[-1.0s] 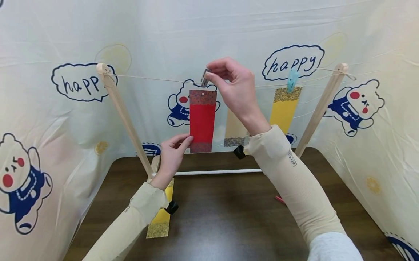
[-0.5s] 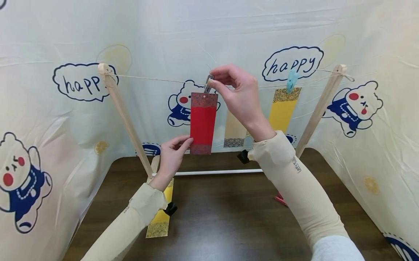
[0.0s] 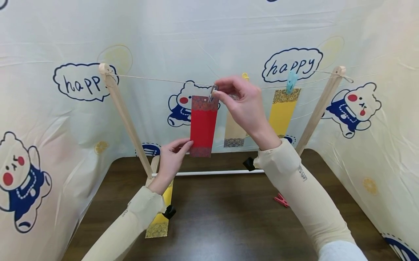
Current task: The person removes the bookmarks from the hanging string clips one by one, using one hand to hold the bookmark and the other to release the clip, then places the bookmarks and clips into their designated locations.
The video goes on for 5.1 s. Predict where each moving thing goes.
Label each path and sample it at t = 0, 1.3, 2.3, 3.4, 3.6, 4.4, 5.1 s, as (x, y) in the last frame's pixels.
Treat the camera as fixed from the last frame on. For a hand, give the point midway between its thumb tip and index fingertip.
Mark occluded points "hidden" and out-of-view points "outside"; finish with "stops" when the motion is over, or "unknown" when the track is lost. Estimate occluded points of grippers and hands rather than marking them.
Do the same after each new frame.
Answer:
red bookmark: (204, 127) (203, 138) (200, 151) (200, 167) (199, 170) (193, 178) (192, 183)
gray clothespin: (213, 94) (228, 118) (242, 137) (249, 157) (251, 160) (254, 170) (257, 174)
left hand: (186, 141) (185, 151) (182, 163) (183, 180) (182, 183) (178, 192) (176, 197)
right hand: (208, 89) (222, 114) (237, 134) (245, 155) (245, 159) (248, 169) (252, 172)

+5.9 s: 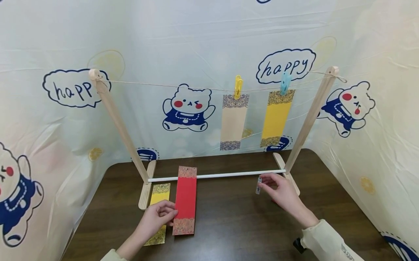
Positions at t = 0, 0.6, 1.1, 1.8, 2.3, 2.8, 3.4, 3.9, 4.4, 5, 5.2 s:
red bookmark: (186, 199) (181, 204) (177, 206) (169, 210) (168, 210) (166, 210) (165, 210) stops
left hand: (171, 211) (167, 216) (163, 219) (154, 223) (153, 222) (151, 221) (150, 223) (149, 223) (148, 223) (153, 209) (155, 206)

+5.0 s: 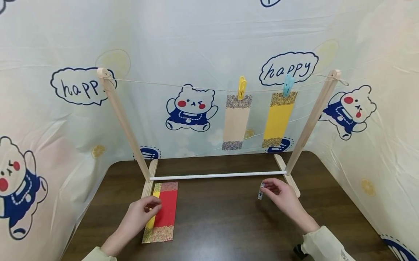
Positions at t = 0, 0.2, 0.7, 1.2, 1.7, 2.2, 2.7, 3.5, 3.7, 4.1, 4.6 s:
gray clothespin: (261, 191) (262, 191) (268, 192) (271, 202) (270, 202) (269, 205) (270, 206) (273, 208) stops
left hand: (155, 207) (156, 204) (158, 204) (159, 205) (160, 207) (160, 205) (162, 205) (166, 198) (168, 196) (171, 192) (176, 188)
right hand: (256, 187) (256, 186) (261, 187) (262, 198) (262, 204) (260, 207) (257, 202) (251, 195) (250, 192) (247, 185) (243, 177)

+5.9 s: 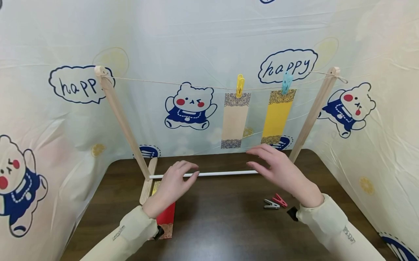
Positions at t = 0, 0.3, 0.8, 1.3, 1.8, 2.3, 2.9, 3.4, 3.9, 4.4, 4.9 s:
left hand: (193, 172) (197, 167) (202, 162) (207, 155) (210, 147) (212, 139) (215, 134) stops
right hand: (240, 161) (242, 156) (243, 144) (245, 133) (245, 116) (245, 94) (239, 77) (236, 78) (235, 78) (236, 79) (239, 78)

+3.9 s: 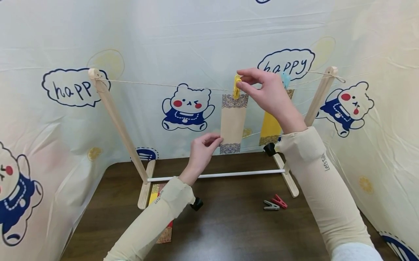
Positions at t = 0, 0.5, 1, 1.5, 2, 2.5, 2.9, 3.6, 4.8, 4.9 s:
beige bookmark: (232, 125) (233, 124) (231, 123) (231, 123) (229, 124) (229, 127) (230, 129) (228, 136) (220, 149) (219, 150)
yellow clothespin: (237, 86) (238, 86) (237, 85) (237, 81) (243, 78) (250, 83) (249, 94) (250, 110) (254, 134) (253, 136)
left hand: (217, 138) (217, 137) (216, 137) (215, 136) (215, 138) (214, 141) (214, 143) (212, 150) (205, 162) (204, 164)
right hand: (232, 79) (234, 80) (236, 79) (236, 75) (242, 73) (250, 79) (249, 91) (249, 109) (252, 135) (251, 137)

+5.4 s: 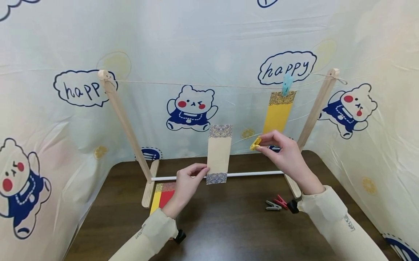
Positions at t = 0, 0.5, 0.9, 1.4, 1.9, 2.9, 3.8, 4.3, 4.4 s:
beige bookmark: (219, 154) (215, 162) (211, 168) (206, 172) (204, 179) (195, 192) (185, 201) (181, 207) (179, 208)
yellow clothespin: (255, 144) (254, 152) (253, 157) (254, 164) (255, 171) (257, 182) (260, 188) stops
left hand: (203, 168) (200, 176) (196, 181) (191, 186) (189, 192) (180, 205) (171, 214) (165, 218) (164, 219)
right hand: (253, 145) (251, 154) (249, 159) (250, 166) (250, 172) (252, 183) (253, 188) stops

